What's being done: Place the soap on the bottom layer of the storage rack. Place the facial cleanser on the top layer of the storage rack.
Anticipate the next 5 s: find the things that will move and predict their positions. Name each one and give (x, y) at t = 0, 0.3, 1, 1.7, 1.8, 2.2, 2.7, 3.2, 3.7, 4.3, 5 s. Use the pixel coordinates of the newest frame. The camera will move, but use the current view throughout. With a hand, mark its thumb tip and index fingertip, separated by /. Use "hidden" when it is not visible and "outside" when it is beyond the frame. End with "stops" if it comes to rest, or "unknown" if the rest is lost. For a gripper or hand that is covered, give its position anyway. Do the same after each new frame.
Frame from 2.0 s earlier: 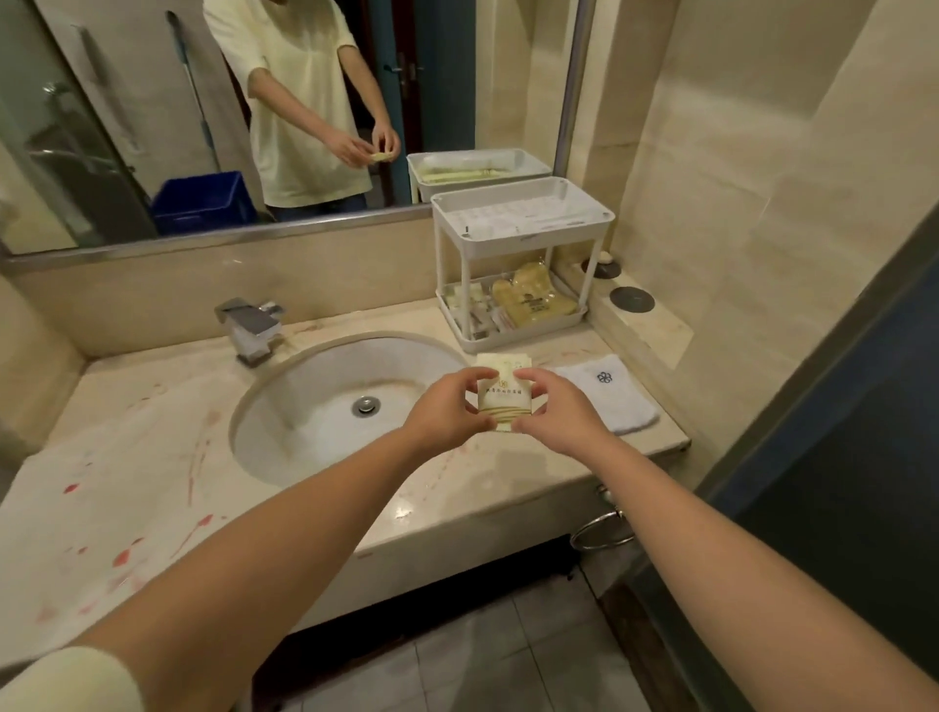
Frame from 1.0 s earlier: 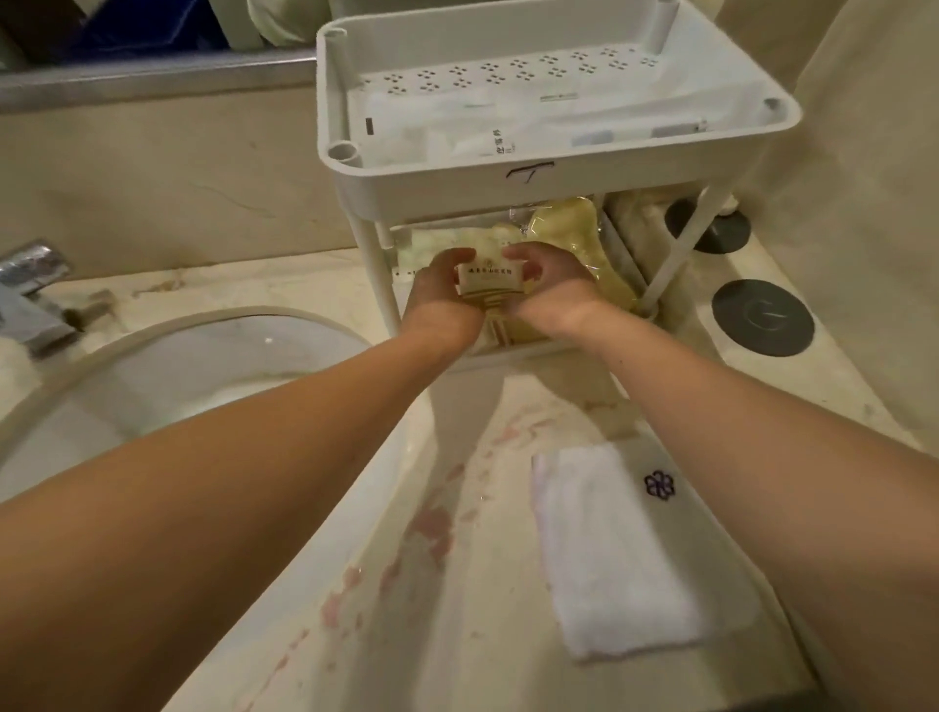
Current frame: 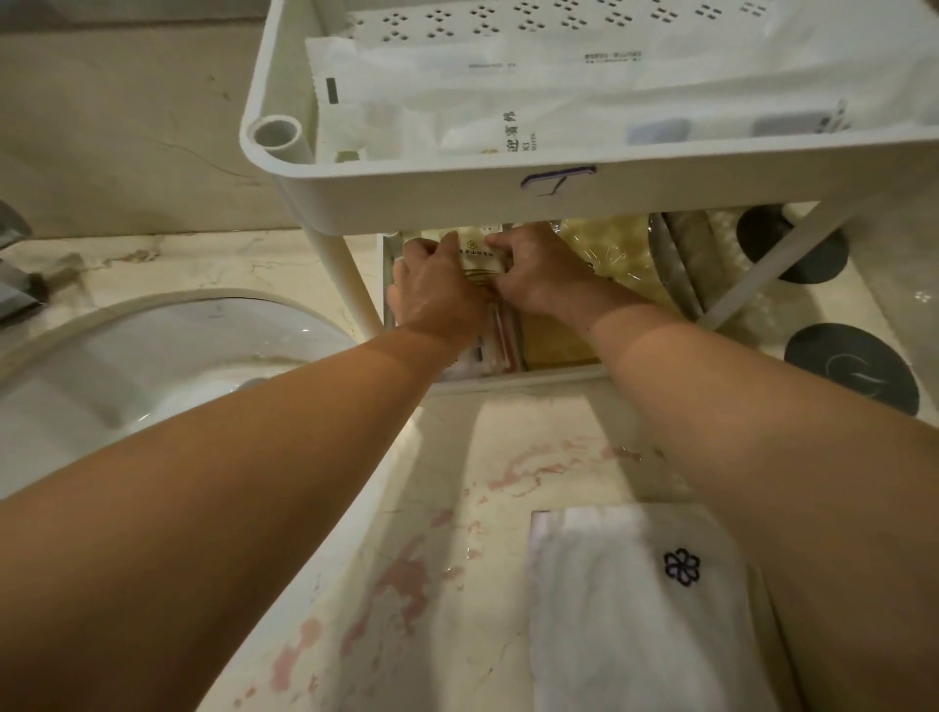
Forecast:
left hand: (462, 281)/(453, 229) (475, 285)/(458, 235) (449, 458)/(428, 382) (31, 652)/outside outside outside unknown
right hand: (495, 279)/(486, 238) (514, 286)/(501, 235) (483, 462)/(476, 366) (103, 626)/(73, 513) (15, 682)/outside outside unknown

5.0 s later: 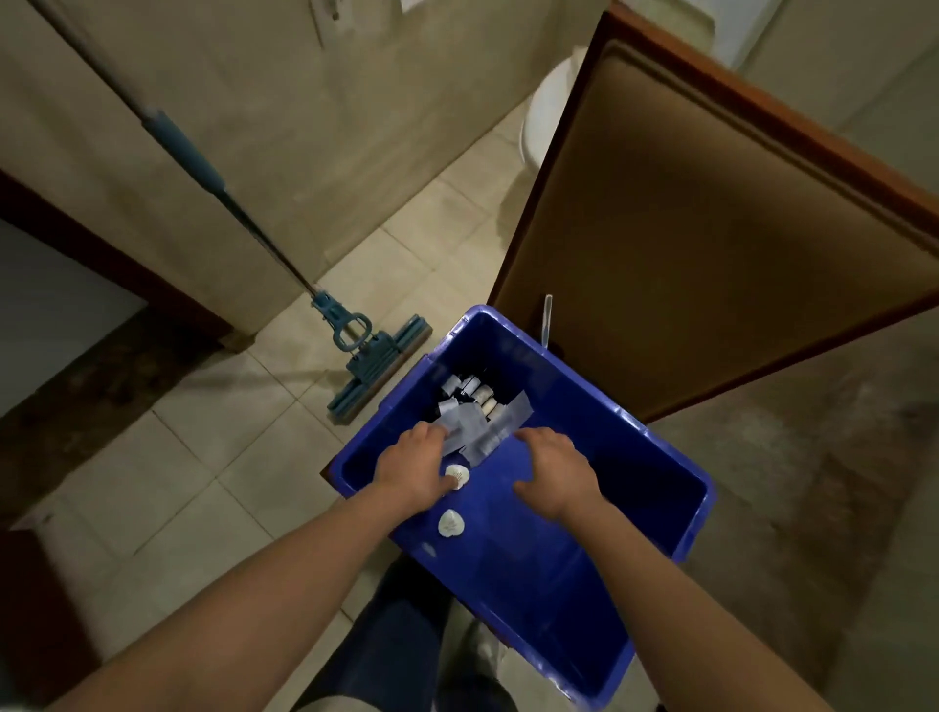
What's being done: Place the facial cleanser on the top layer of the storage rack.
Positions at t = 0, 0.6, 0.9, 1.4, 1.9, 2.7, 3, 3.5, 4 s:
translucent facial cleanser packet: (462, 424) (462, 424) (459, 432) (460, 437) (480, 450) (523, 452) (566, 488) (580, 629) (587, 562)
translucent facial cleanser packet: (500, 426) (500, 426) (485, 447) (498, 473) (519, 504) (607, 553) (664, 622) (736, 690) (737, 668)
left hand: (458, 474)/(446, 427) (445, 447)/(440, 418) (439, 447)/(429, 421) (443, 452)/(430, 450) (461, 458)/(449, 462) (520, 473)/(523, 453) (556, 511)/(557, 475) (632, 642)/(638, 601) (608, 610)/(658, 481)
right hand: (517, 481)/(518, 426) (507, 433)/(494, 412) (507, 443)/(496, 418) (514, 473)/(509, 464) (521, 494)/(531, 500) (608, 542)/(610, 527) (674, 619)/(674, 607) (766, 702)/(702, 637) (724, 673)/(723, 630)

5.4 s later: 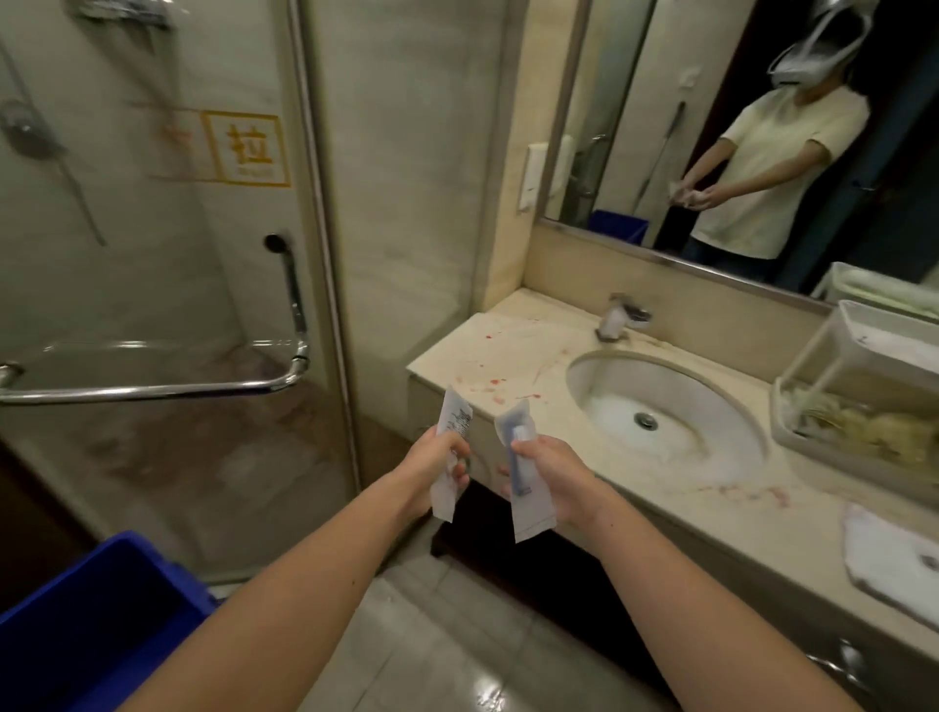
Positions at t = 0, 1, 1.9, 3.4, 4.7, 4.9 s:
translucent facial cleanser packet: (449, 455) (819, 374) outside outside outside hidden
translucent facial cleanser packet: (525, 470) (821, 423) outside outside hidden hidden
left hand: (463, 454)/(466, 438) (772, 390)/(749, 360) outside outside (690, 335)/(679, 313) (623, 353)/(609, 329)
right hand: (511, 446)/(506, 446) (815, 410)/(813, 405) outside outside (720, 341)/(712, 317) (653, 354)/(643, 327)

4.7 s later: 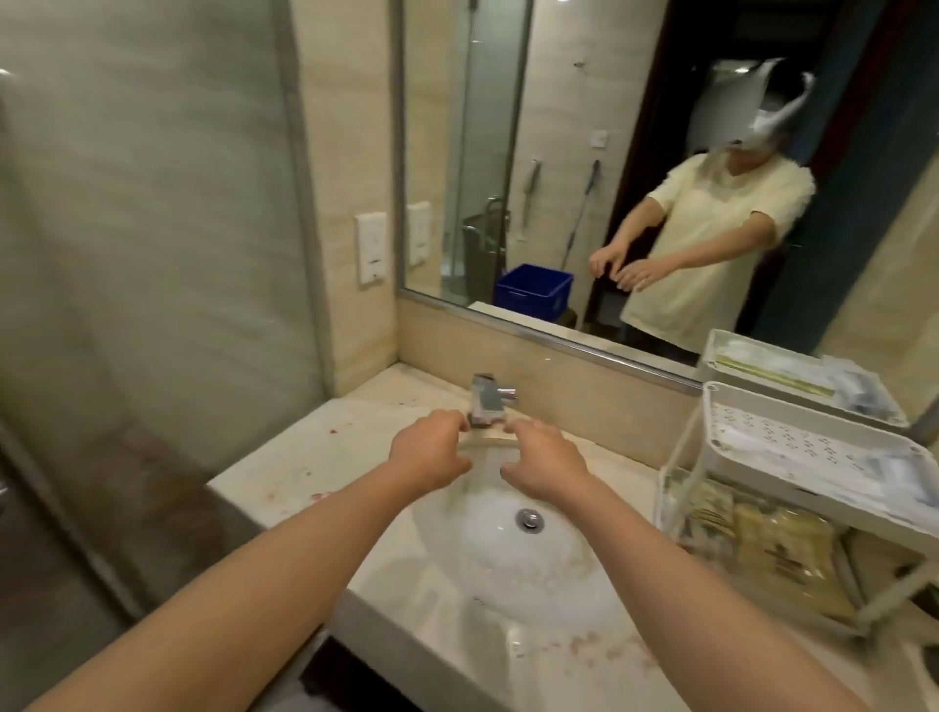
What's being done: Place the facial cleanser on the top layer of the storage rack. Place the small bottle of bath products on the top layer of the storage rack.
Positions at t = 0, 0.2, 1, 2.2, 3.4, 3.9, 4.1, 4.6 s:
left hand: (472, 456)/(466, 424) (378, 492)/(370, 455) outside outside outside outside outside outside
right hand: (505, 464)/(505, 427) (412, 493)/(413, 450) outside outside outside outside outside outside

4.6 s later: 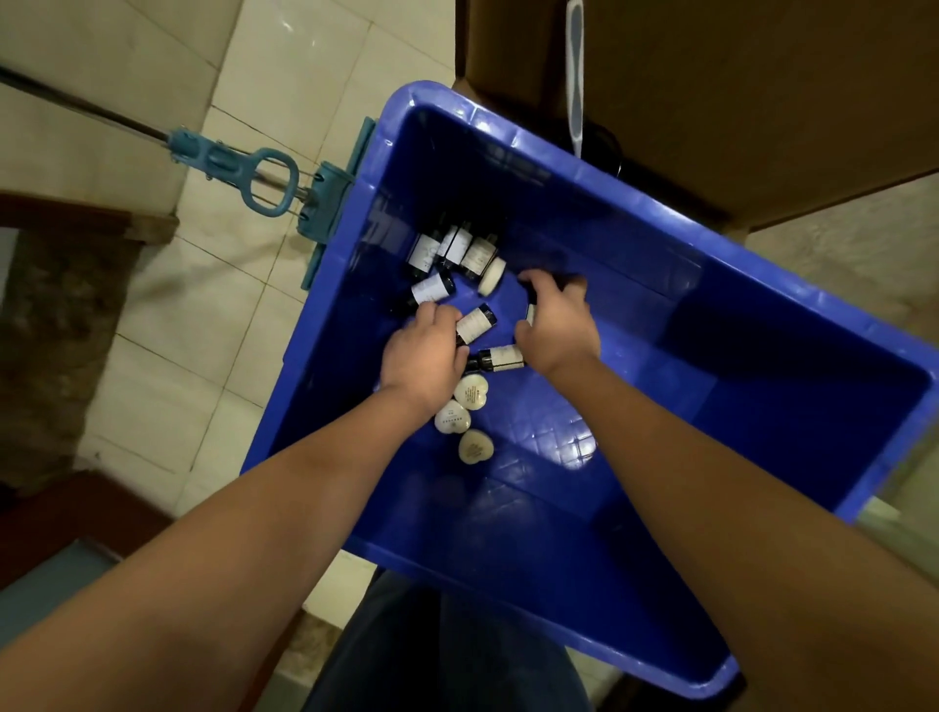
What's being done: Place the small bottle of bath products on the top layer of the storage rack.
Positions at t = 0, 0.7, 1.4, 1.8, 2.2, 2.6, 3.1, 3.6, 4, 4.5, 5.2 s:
small dark toiletry bottle: (474, 324) (498, 348) (444, 704) outside hidden outside outside outside hidden hidden hidden
small dark toiletry bottle: (533, 311) (551, 356) (554, 703) outside outside outside outside outside hidden hidden hidden
left hand: (464, 342)/(454, 314) (491, 359)/(469, 360) outside/(448, 684) outside unknown
right hand: (530, 321)/(526, 275) (528, 373)/(539, 361) outside/(549, 711) outside unknown

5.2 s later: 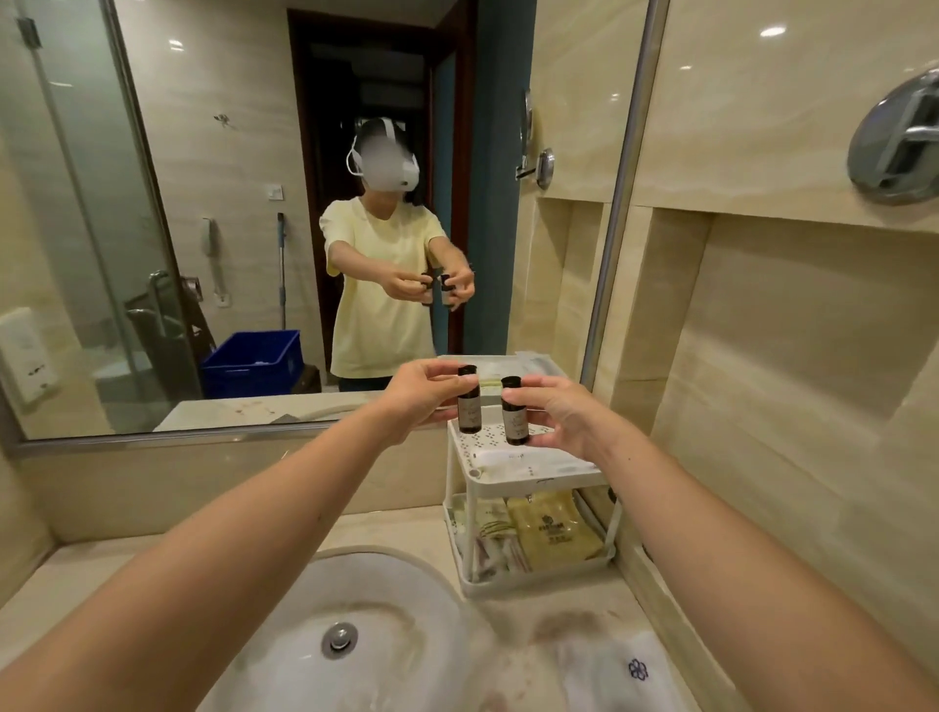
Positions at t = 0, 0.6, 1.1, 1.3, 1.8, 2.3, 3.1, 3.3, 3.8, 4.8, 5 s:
small dark toiletry bottle: (514, 410) (501, 399) (484, 404) (481, 405) (484, 405) (484, 405) (484, 405) hidden hidden hidden hidden
left hand: (477, 382)/(478, 371) (479, 389)/(479, 382) (470, 398)/(471, 391) (467, 399)/(467, 390) (464, 395)/(453, 376) (415, 426)/(393, 402) (134, 684)/(79, 664) outside unknown
right hand: (500, 403)/(505, 387) (497, 394)/(498, 383) (481, 399)/(480, 388) (477, 403)/(477, 389) (481, 392)/(487, 371) (430, 409)/(426, 375) (194, 638)/(166, 588) outside unknown

